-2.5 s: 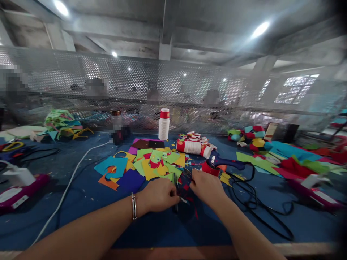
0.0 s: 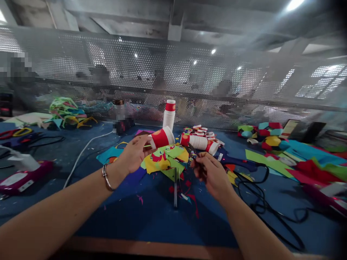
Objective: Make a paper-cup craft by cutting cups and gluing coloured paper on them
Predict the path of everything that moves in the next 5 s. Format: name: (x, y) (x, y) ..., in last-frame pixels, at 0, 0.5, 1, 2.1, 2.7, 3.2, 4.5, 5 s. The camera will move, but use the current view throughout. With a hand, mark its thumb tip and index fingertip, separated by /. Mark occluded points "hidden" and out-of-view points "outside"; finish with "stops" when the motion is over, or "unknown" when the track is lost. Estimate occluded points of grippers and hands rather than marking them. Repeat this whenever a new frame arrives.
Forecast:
red and white paper cup: (162, 138) (151, 142) (160, 145) (162, 145) (157, 141) (155, 138) (156, 140) (161, 142)
small metal snips: (192, 153) (179, 141) (180, 143) (183, 145) (176, 148) (163, 157) (164, 156) (166, 157)
left hand: (152, 136)/(152, 138) (150, 144)/(150, 144) (158, 151)/(160, 151) (164, 151)/(161, 140) (160, 151)/(158, 140) (159, 150)/(154, 142) (158, 154)/(155, 144) (161, 159)/(156, 147)
right hand: (196, 158)/(198, 160) (174, 141)/(178, 147) (174, 147)/(177, 152) (176, 148)/(180, 155) (179, 145)/(172, 154) (164, 152)/(168, 164) (165, 151)/(164, 165) (167, 149)/(165, 164)

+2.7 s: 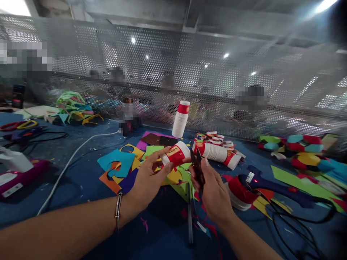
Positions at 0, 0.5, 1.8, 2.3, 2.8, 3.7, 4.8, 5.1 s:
red and white paper cup: (177, 155) (177, 154) (175, 155) (182, 159) (184, 159) (183, 158) (185, 157) (181, 153)
small metal snips: (196, 162) (178, 172) (179, 171) (183, 175) (184, 176) (182, 173) stops
left hand: (174, 164)/(171, 148) (174, 163)/(167, 150) (171, 168)/(168, 154) (175, 174)/(170, 159) (176, 175)/(171, 159) (175, 166)/(170, 160) (177, 169)/(171, 156) (174, 164)/(168, 154)
right hand: (201, 160)/(189, 170) (180, 167)/(183, 183) (182, 167)/(179, 183) (186, 164)/(179, 183) (187, 164)/(181, 182) (184, 167)/(183, 185) stops

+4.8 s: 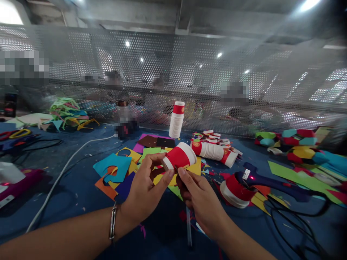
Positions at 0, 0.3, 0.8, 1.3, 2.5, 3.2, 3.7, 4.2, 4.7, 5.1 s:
left hand: (171, 171)/(166, 157) (169, 166)/(163, 155) (174, 172)/(170, 157) (172, 165)/(168, 156) (175, 176)/(172, 159) (172, 166)/(171, 157) (173, 170)/(172, 155) (173, 170)/(172, 155) (174, 173)/(174, 157) (174, 172)/(170, 157)

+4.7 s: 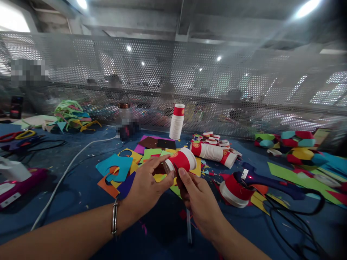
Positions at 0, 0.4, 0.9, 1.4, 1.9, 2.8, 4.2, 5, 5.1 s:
red and white paper cup: (181, 161) (181, 160) (177, 155) (184, 161) (183, 159) (184, 161) (184, 161) (183, 158) (183, 158)
left hand: (174, 171)/(174, 157) (174, 171)/(170, 157) (170, 167)/(165, 151) (175, 174)/(171, 157) (174, 166)/(171, 158) (174, 174)/(174, 157) (173, 176)/(173, 157) stops

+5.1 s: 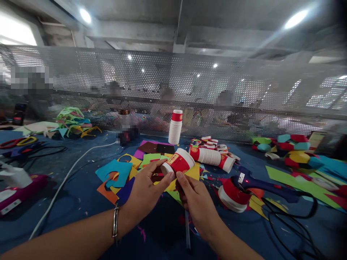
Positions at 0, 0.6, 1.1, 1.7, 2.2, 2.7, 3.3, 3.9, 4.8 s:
red and white paper cup: (179, 162) (179, 164) (179, 163) (177, 162) (177, 162) (176, 161) (188, 164) stops

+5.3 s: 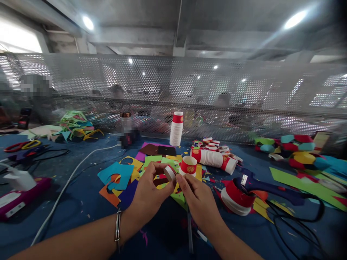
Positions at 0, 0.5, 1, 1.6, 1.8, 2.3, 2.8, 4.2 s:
small metal snips: hidden (182, 173) (180, 173) (177, 173) (178, 175) (173, 175) stops
white paper cup base: (170, 173) (173, 177) (168, 175) (166, 172) (164, 170) (167, 173) stops
left hand: (176, 179)/(168, 169) (171, 176)/(172, 167) (165, 166)/(173, 171) (168, 177)/(169, 162) (167, 175)/(164, 161) (171, 175)/(168, 165) (172, 176)/(171, 167) (173, 177)/(170, 164)
right hand: (178, 175)/(182, 192) (186, 169)/(187, 186) unknown

